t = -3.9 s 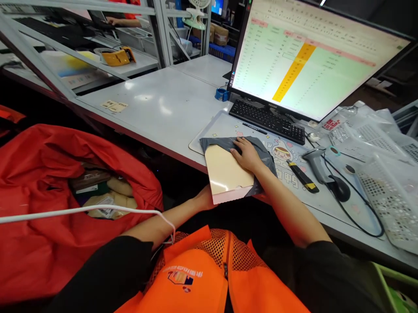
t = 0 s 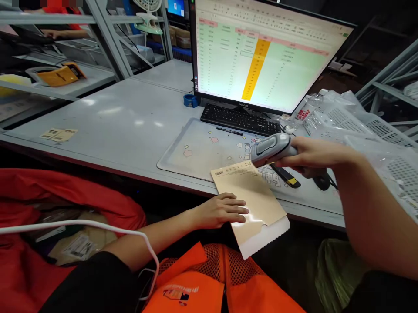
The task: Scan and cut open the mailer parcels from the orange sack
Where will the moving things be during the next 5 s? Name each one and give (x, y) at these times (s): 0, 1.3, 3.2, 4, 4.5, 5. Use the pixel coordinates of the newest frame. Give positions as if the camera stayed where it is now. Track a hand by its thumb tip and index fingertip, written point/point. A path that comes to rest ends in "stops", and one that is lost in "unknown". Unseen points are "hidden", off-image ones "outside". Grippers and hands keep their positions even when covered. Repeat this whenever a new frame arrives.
beige and white beauty packet: (251, 207) (177, 137) hidden hidden hidden hidden
gray barcode scanner: (276, 150) (290, 151) stops
left hand: (230, 217)/(245, 223) (186, 151)/(175, 141) unknown
right hand: (279, 158)/(278, 150) (249, 133)/(257, 128) (188, 185)/(195, 178) unknown

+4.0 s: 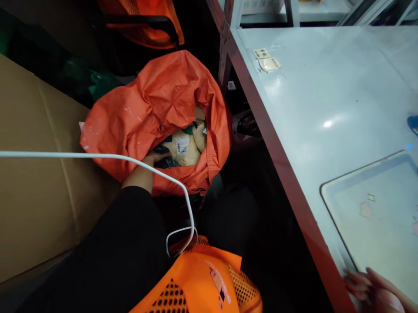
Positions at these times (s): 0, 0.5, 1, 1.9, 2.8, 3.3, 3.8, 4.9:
gray plastic mailer with label: hidden hidden (389, 242) outside (387, 227) (383, 234) (387, 244) (367, 234)

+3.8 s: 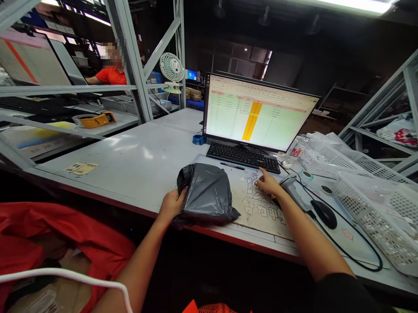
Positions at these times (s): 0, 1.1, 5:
left hand: (186, 188)/(181, 200) (196, 189)/(193, 191) (216, 191)/(218, 184)

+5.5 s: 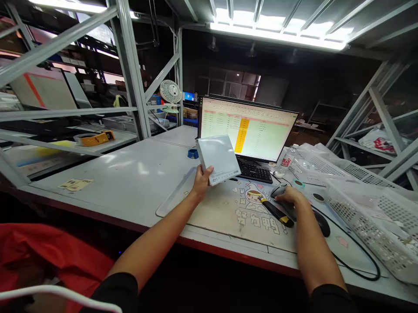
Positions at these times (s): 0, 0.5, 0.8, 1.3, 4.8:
gray barcode scanner: (280, 191) (273, 181) (261, 184) (283, 190) hidden
pale blue flat box: (219, 159) (220, 165) (225, 168) (207, 157) hidden
left hand: (213, 167)/(209, 166) (216, 172)/(211, 169) (220, 175)/(213, 171) (203, 164)/(201, 166) unknown

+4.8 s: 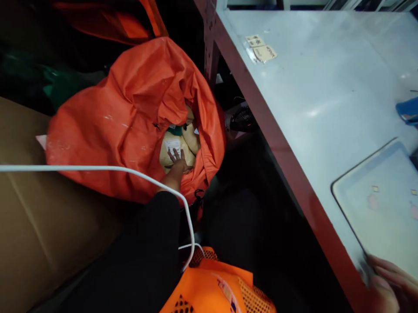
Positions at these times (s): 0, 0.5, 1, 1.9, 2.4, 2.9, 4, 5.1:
tan beauty mailer: hidden hidden hidden (398, 262) outside outside outside outside

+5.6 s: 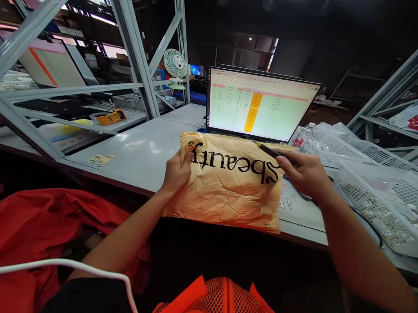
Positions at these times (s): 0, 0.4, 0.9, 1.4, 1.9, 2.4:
yellow and black utility knife: (273, 154) (303, 159) (277, 185) (285, 194) stops
tan beauty mailer: (227, 183) (219, 183) (219, 205) (217, 204) (226, 213) (187, 281)
left hand: (192, 152)/(192, 153) (171, 159)/(172, 157) (183, 170)/(171, 173) (220, 163)/(216, 167) (224, 171)/(215, 179) (194, 214)/(184, 231)
right hand: (276, 158)/(269, 151) (300, 162)/(299, 158) (275, 183)/(276, 178) (214, 197)/(216, 185) (212, 186)/(224, 183) (183, 256)/(187, 261)

